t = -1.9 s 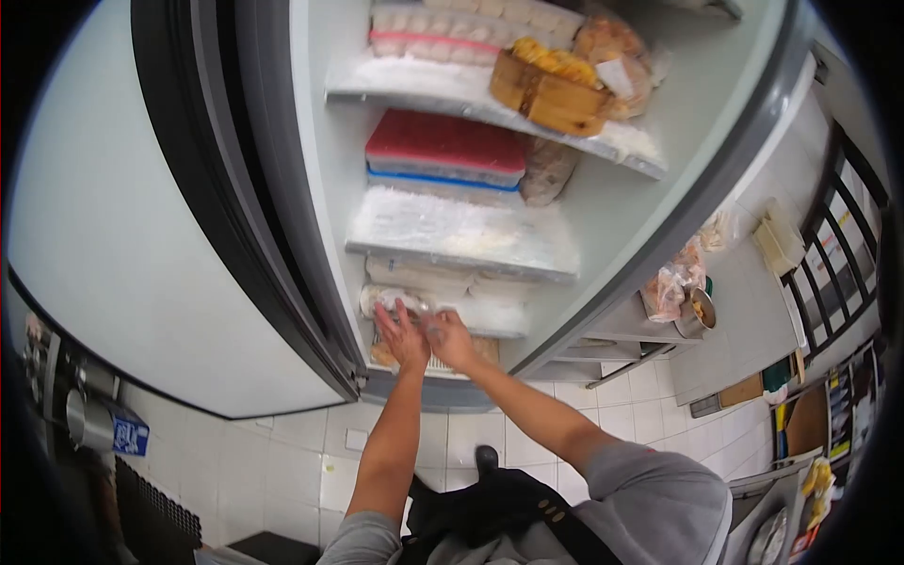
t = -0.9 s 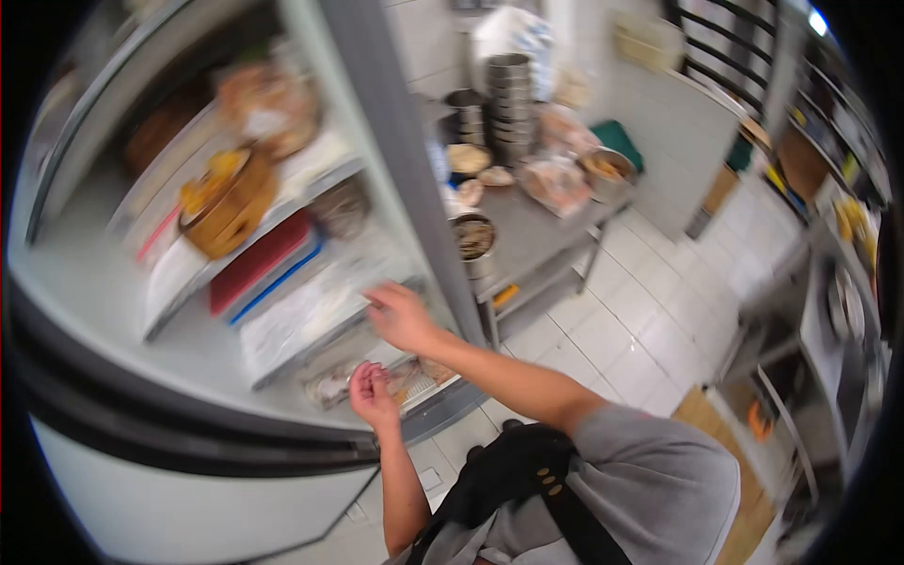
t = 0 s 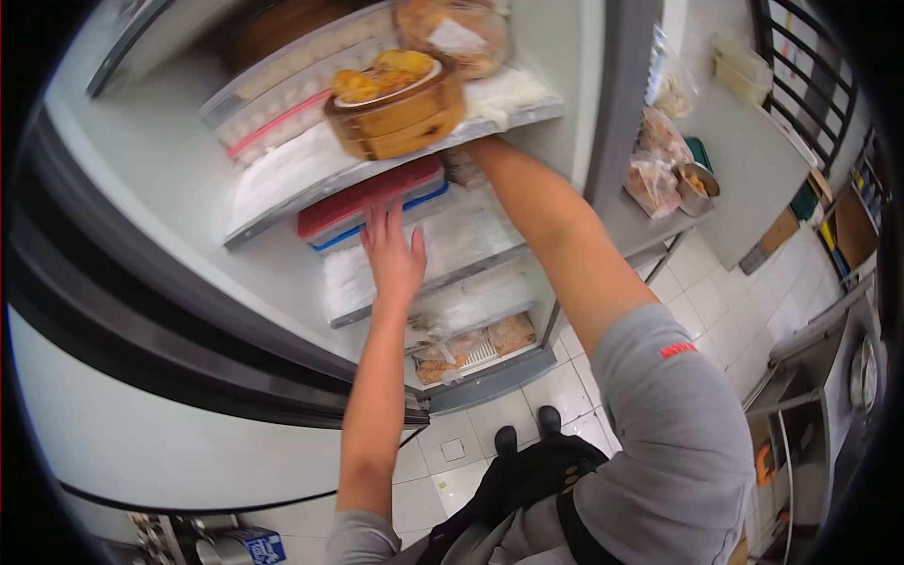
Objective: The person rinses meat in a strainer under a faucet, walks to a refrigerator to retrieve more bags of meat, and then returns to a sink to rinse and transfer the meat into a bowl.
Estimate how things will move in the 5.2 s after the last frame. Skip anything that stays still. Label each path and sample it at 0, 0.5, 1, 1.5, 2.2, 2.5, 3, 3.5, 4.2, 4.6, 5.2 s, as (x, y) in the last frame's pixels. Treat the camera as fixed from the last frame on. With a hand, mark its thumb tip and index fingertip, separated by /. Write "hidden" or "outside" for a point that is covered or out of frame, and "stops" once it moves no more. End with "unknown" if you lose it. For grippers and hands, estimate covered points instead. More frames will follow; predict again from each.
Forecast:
clear plastic bag of brown meat: (463, 168) (468, 173) (453, 185) (422, 201) (464, 196) (475, 184) (515, 255) (683, 345) (839, 383) (844, 352) (836, 373)
stainless steel pot: (696, 188) (696, 188) (696, 188) (696, 188) (696, 188) (696, 188) (696, 188) (696, 188) (710, 178) (756, 198) (861, 388)
clump of browned meat pieces: (696, 184) (696, 184) (696, 184) (696, 184) (696, 184) (696, 184) (696, 184) (696, 184) (708, 178) (755, 198) (861, 384)
left hand: (419, 228)/(400, 202) (403, 223)/(378, 185) (429, 264)/(407, 240) (417, 236)/(385, 204) (407, 251)/(371, 222) (473, 288)/(428, 269) (485, 308)/(494, 286) (696, 369)/(691, 346) (725, 183)/(712, 180) (770, 205)/(765, 204) (862, 374)/(862, 376)
right hand: (435, 115)/(438, 104) (439, 118)/(439, 110) (398, 82)/(393, 72) (368, 119)/(353, 104) (372, 138)/(377, 137) (400, 148)/(412, 147) (480, 268)/(501, 215) (732, 378)/(749, 346) (852, 384)/(849, 376) (860, 345)/(855, 354) (857, 409)/(856, 411)

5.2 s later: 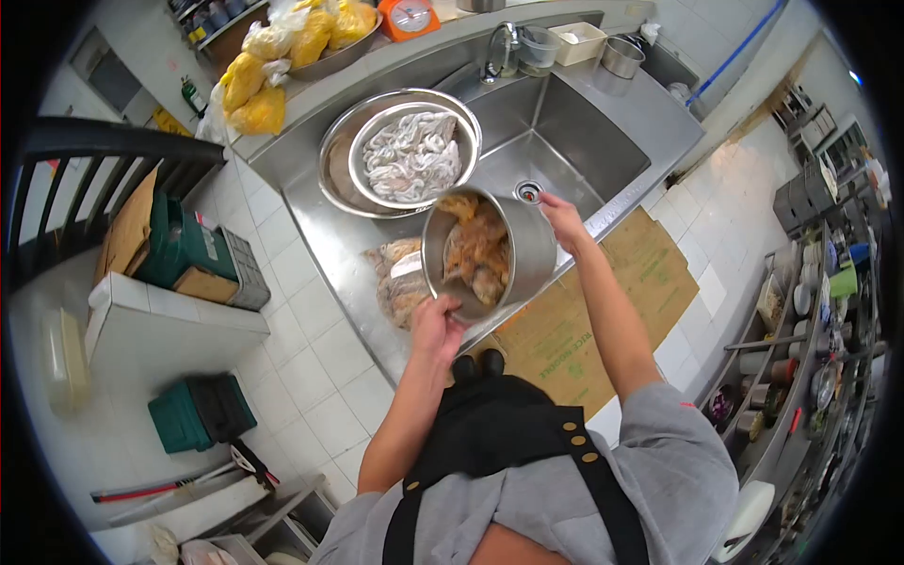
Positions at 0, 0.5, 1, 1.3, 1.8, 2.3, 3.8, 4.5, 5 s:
stainless steel pot: (487, 253) (539, 130) (541, 77) (535, 77) (552, 81) (560, 80) (546, 102) (552, 118) (554, 111)
clump of browned meat pieces: (475, 249) (511, 139) (511, 110) (511, 97) (538, 101) (538, 108) (527, 130) (506, 241) (489, 240)
small browned meat piece: hidden hidden hidden hidden hidden hidden hidden (513, 275) (547, 251)
left hand: (450, 296)/(455, 286) (541, 154)/(541, 148) (555, 96)/(556, 96) (543, 103)/(536, 100) (543, 87)/(536, 85) (558, 85)/(543, 71) (549, 86)/(541, 86) (521, 168)/(524, 172) (565, 167)/(553, 153)
right hand: (536, 204)/(536, 190) (528, 78)/(545, 63) (570, 63)/(561, 69) (566, 48)/(554, 54) (567, 61)/(562, 65) (582, 76)/(575, 77) (565, 94)/(562, 94) (571, 111)/(565, 112) (576, 106)/(568, 106)

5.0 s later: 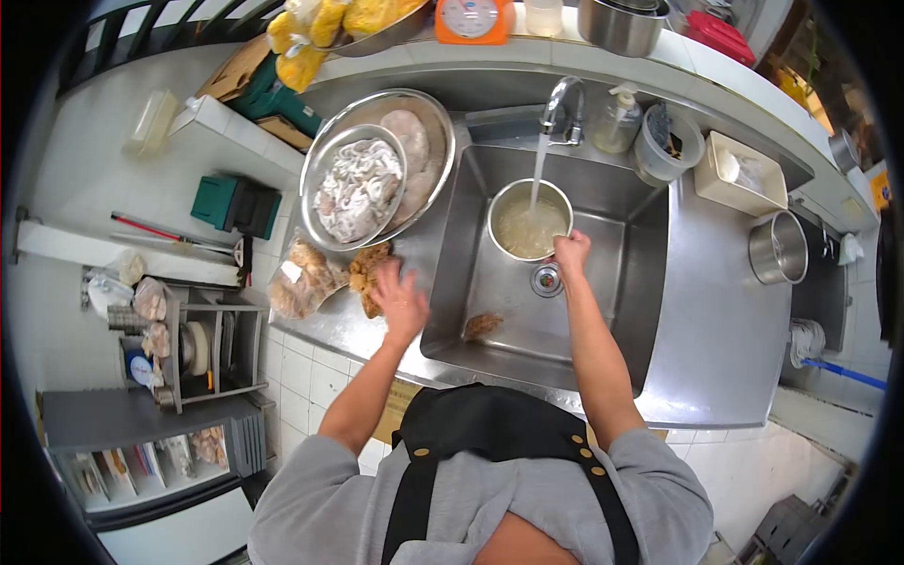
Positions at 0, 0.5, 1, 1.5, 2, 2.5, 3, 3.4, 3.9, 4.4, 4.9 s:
stainless steel pot: (530, 220) (527, 221) (538, 243) (537, 250) (496, 239) (523, 231) (526, 245) (495, 232) (531, 238) (569, 264) (551, 277)
small browned meat piece: (482, 326) (482, 326) (482, 326) (489, 319) (488, 325) (488, 332) (376, 293) stops
left hand: (423, 288)/(416, 266) (527, 199)/(527, 192) (516, 279)/(514, 253) (494, 321)/(501, 307) (469, 342)/(470, 339) (480, 327)/(479, 327) (369, 302)/(362, 291) (529, 240)/(529, 231) (529, 158)/(527, 151) (534, 261)/(538, 258) (533, 255)/(538, 250)
right hand: (560, 236)/(554, 228) (555, 222)/(551, 221) (558, 253)/(555, 251) (554, 266)/(553, 264) (524, 257)/(521, 253) (552, 243)/(549, 242) (551, 261)/(552, 256) (522, 248)/(524, 243) (548, 251)/(550, 246) (585, 293)/(586, 299) (530, 349)/(535, 355)

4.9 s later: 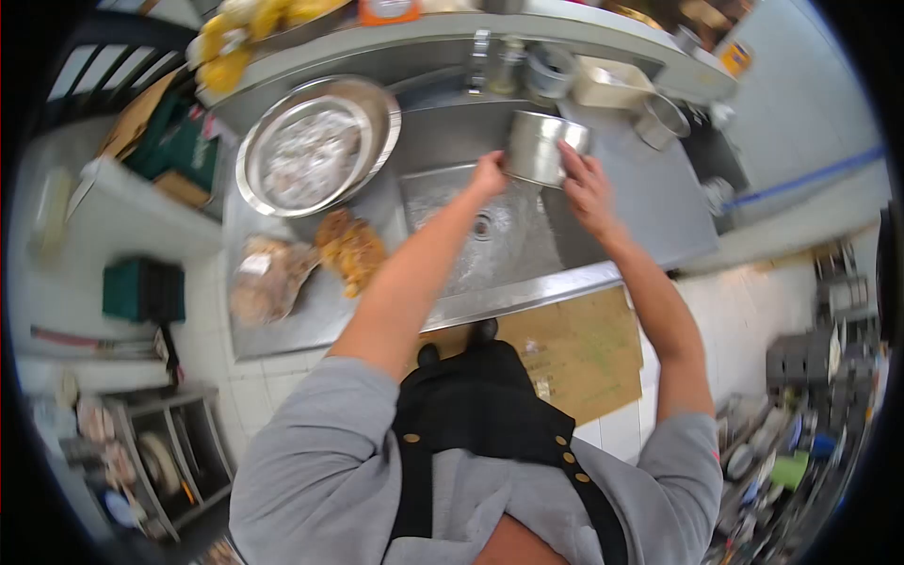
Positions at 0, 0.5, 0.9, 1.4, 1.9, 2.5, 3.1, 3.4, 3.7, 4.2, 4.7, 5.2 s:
clear plastic bag of brown meat: (270, 280) (283, 288) (302, 275) (280, 276) (265, 303) (272, 306) (276, 303) (275, 307) (275, 309) (275, 309) (278, 311) (273, 302)
stainless steel pot: (545, 148) (453, 234) (337, 335) (331, 318) (335, 326) stops
left hand: (512, 156)/(512, 155) (307, 266)/(304, 256) (268, 346)/(261, 335) (198, 313)/(198, 317) (197, 339)/(195, 345) (193, 325)/(190, 318) (199, 320)/(196, 319) (201, 326)/(197, 325) stops
right hand: (569, 182)/(576, 182) (497, 253)/(503, 258) (348, 358)/(358, 363) (326, 343)/(330, 348) (198, 316)/(194, 311) (196, 307)/(198, 309) (198, 313)/(197, 310) (199, 319)/(199, 316) (196, 328)/(191, 325) (192, 319)/(189, 319) (199, 318)/(197, 316) (207, 309)/(209, 303)

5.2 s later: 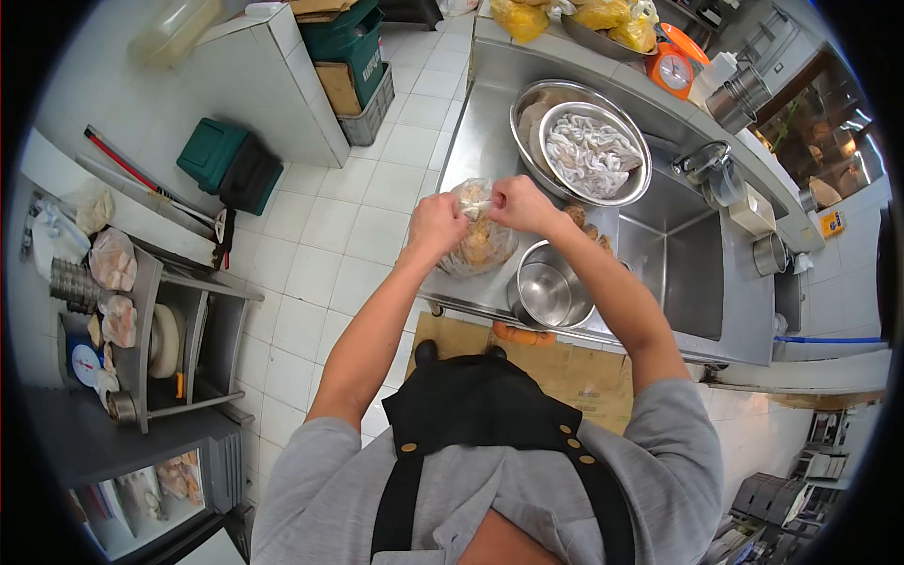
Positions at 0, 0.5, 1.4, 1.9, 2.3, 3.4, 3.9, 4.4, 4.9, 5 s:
clear plastic bag of brown meat: (477, 236) (475, 234) (484, 231) (477, 246) (483, 218) (495, 215) (460, 216) (481, 218) stops
clump of orange-brown meat pieces: hidden (479, 230) (472, 222) (485, 233) (577, 204) (577, 280) (597, 269) (566, 281) (593, 284) (587, 275)
long orange-brown meat piece: hidden hidden hidden hidden (476, 224) (476, 224) (463, 220) (504, 212) (602, 173) (630, 182)
left hand: (463, 212)/(452, 210) (443, 201)/(444, 193) (437, 214)/(443, 202) (436, 222)/(433, 210) (417, 206)/(418, 195) (433, 203)/(437, 193) (439, 237)/(442, 225) (572, 290)/(574, 266) (577, 278)/(604, 268) (574, 288)/(604, 284)
right hand: (494, 204)/(502, 199) (509, 196)/(508, 187) (484, 235)/(484, 201) (488, 222)/(479, 182) (598, 201)/(599, 169) (595, 264)/(584, 247) (459, 230)/(458, 206) (503, 191)/(495, 179) (640, 154)/(640, 148) (669, 167)/(671, 163)

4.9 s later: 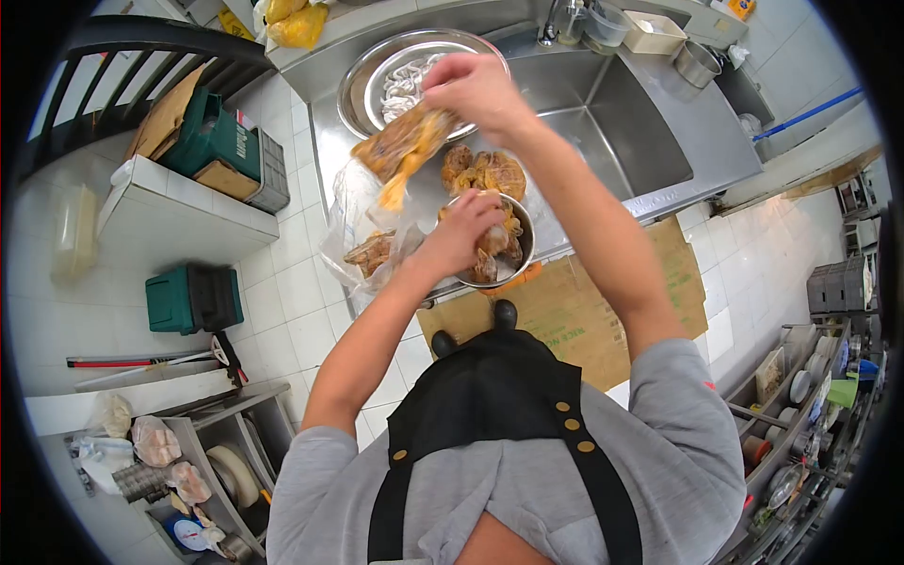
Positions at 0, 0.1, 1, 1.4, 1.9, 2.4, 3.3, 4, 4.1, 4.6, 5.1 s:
clear plastic bag of brown meat: (373, 243) (373, 243) (373, 243) (373, 243) (373, 243) (373, 243) (373, 253) (380, 246) (380, 243) (383, 225) (384, 241)
clump of orange-brown meat pieces: (489, 246) (483, 237) (533, 226) (525, 221) (528, 208) (487, 230) (467, 238) stops
long orange-brown meat piece: (403, 147) (445, 127) (642, 187) (628, 183) (603, 179) (586, 208) (506, 221) (492, 241) (486, 243) hidden hidden
clear plastic sheet: hidden hidden hidden hidden hidden hidden hidden hidden hidden (452, 180) (567, 551)
left hand: (481, 242)/(501, 216) (489, 250)/(515, 228) (515, 219)/(536, 217) (549, 223)/(540, 203) (527, 215)/(522, 170) (490, 185)/(480, 204) (374, 253)/(375, 237) (374, 230)/(388, 216) (372, 221)/(377, 209) (368, 205)/(369, 200) (413, 234)/(411, 229)
right hand: (428, 95)/(426, 87) (477, 77)/(478, 71) (667, 173)/(668, 170) (652, 170)/(651, 168) (635, 175)/(630, 173) (614, 185)/(607, 186) (494, 197)/(501, 173) (477, 200)/(480, 183) (469, 199)/(472, 180) (460, 199)/(466, 198) (608, 528)/(606, 530)

